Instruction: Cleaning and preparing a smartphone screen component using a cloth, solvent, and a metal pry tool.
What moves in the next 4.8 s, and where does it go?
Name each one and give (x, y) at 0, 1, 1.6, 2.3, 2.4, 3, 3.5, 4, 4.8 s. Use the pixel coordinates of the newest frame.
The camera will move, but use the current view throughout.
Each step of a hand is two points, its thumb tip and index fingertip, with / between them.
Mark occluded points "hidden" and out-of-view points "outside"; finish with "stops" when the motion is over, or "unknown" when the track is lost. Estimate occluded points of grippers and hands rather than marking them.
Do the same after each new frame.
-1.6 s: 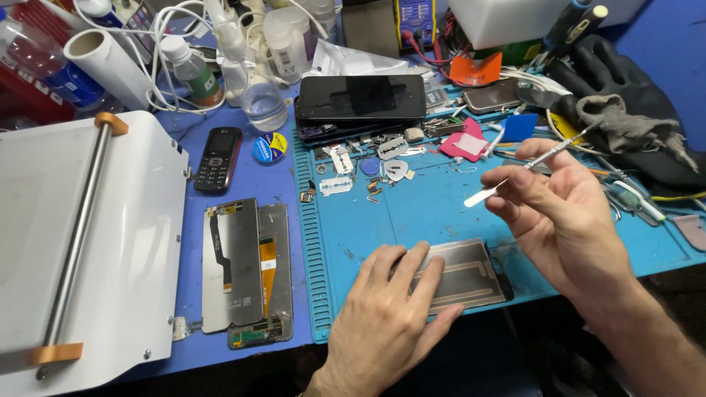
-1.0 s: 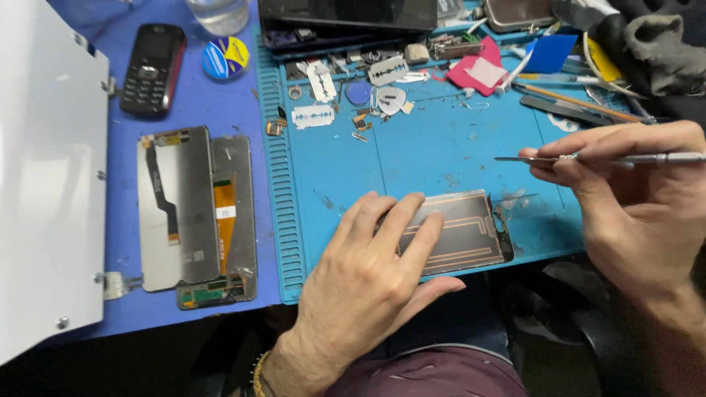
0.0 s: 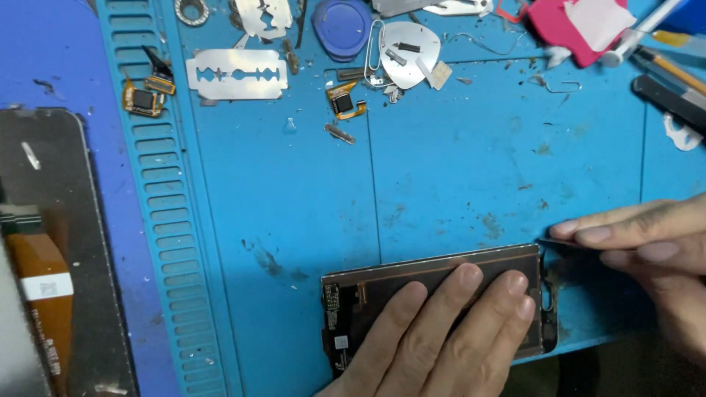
metal pry tool with flat blade: (601, 249) (575, 248) (578, 243) (571, 238) (569, 239) (575, 232) (571, 246) (573, 237) (582, 238)
left hand: (519, 359)/(533, 297) (508, 360)/(519, 284) (506, 361)/(520, 284) (505, 360)/(513, 282) (503, 357)/(513, 283) (502, 367)/(517, 285) (505, 354)/(521, 285) (502, 359)/(521, 287) (504, 352)/(519, 285)
right hand: (631, 241)/(580, 239) (617, 232)/(576, 243) (603, 228)/(602, 242) (589, 233)/(597, 229) (588, 234)/(599, 228) (597, 225)/(611, 215) (594, 258)/(586, 246) (587, 238)/(595, 230) (598, 236)/(598, 238)

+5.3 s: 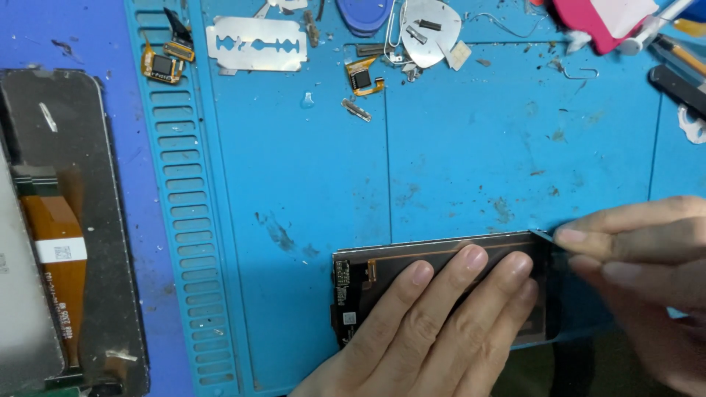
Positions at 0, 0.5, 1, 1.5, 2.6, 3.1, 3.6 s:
metal pry tool with flat blade: (565, 248) (597, 227) (596, 228) (587, 236) (633, 223) (644, 256) (646, 219)
left hand: (514, 345)/(537, 279) (514, 339)/(534, 282) (515, 346)/(536, 278) (513, 342)/(533, 284) (509, 358)/(537, 285) (517, 347)/(544, 285) (519, 361)/(548, 295)
right hand: (588, 279)/(586, 266) (599, 227)/(580, 221) (588, 238)/(624, 231) (622, 243)/(612, 243) (641, 228)/(617, 224) (611, 241)/(603, 242) (626, 233)/(587, 197)

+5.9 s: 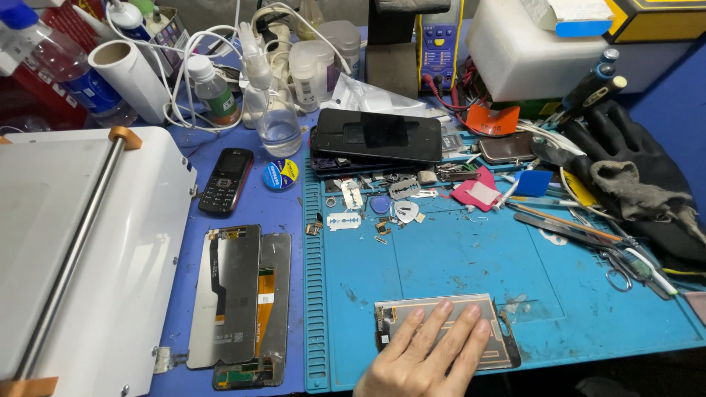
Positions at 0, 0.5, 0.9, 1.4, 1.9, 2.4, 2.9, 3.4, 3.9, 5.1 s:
metal pry tool with flat blade: hidden hidden hidden (604, 265) (570, 275) (532, 316) (535, 324) (539, 323) (518, 323) (540, 323)
left hand: (474, 349)/(487, 329) (460, 358)/(483, 325) (469, 356)/(487, 334) (504, 379)/(500, 345) (481, 359)/(489, 335) (473, 352)/(472, 338) (481, 352)/(473, 338) (476, 349)/(469, 332) stops

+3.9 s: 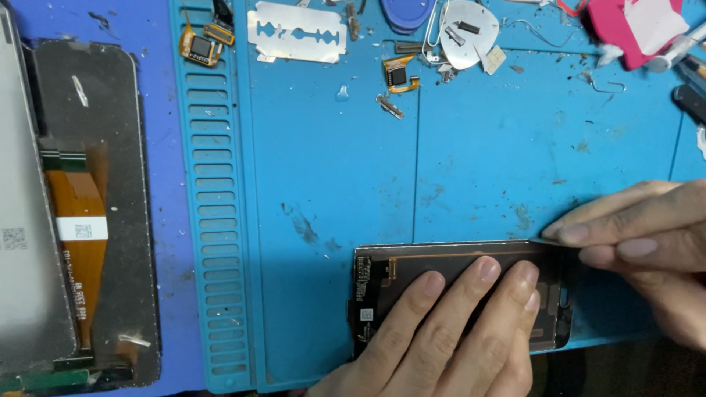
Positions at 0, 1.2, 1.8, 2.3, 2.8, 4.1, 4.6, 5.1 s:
metal pry tool with flat blade: (579, 247) (600, 244) (588, 244) (575, 241) (606, 242) (595, 238) (588, 237) (604, 235)
left hand: (539, 351)/(534, 297) (539, 345)/(528, 303) (537, 346)/(527, 301) (537, 336)/(527, 301) (541, 327)/(530, 307) (547, 326)/(527, 311) stops
right hand: (587, 238)/(565, 246) (620, 229)/(605, 242) (608, 230)/(610, 243) (596, 232)/(619, 241) (623, 228)/(591, 231) (616, 224)/(621, 228) (614, 232)/(629, 231) (633, 238)/(630, 225)

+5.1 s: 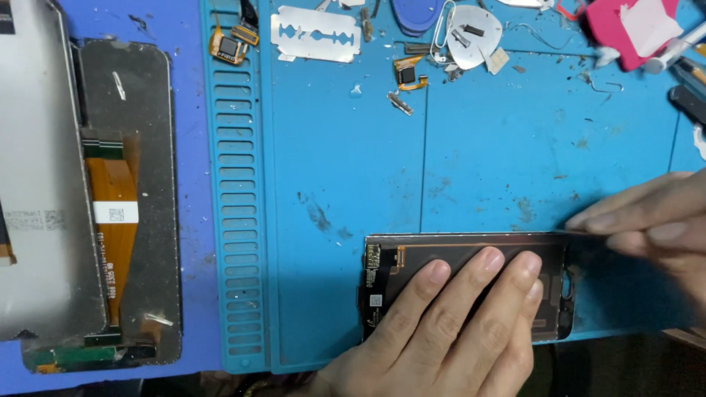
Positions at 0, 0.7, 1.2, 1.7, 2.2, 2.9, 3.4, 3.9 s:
metal pry tool with flat blade: (604, 235) (571, 237) (571, 234) (597, 237) (590, 233) (583, 233) (571, 230) (590, 240)
left hand: (546, 316)/(527, 302) (540, 331)/(533, 293) (539, 319)/(528, 297) (540, 325)/(533, 293) (535, 319)/(525, 296) (538, 326)/(531, 293) (535, 315)/(525, 299) (540, 313)/(524, 301)
right hand: (633, 239)/(631, 226) (598, 238)/(609, 244) (598, 231)/(610, 244) (626, 232)/(610, 231) (619, 232)/(618, 225) (611, 232)/(618, 226) (602, 228)/(605, 232) (625, 238)/(625, 237)

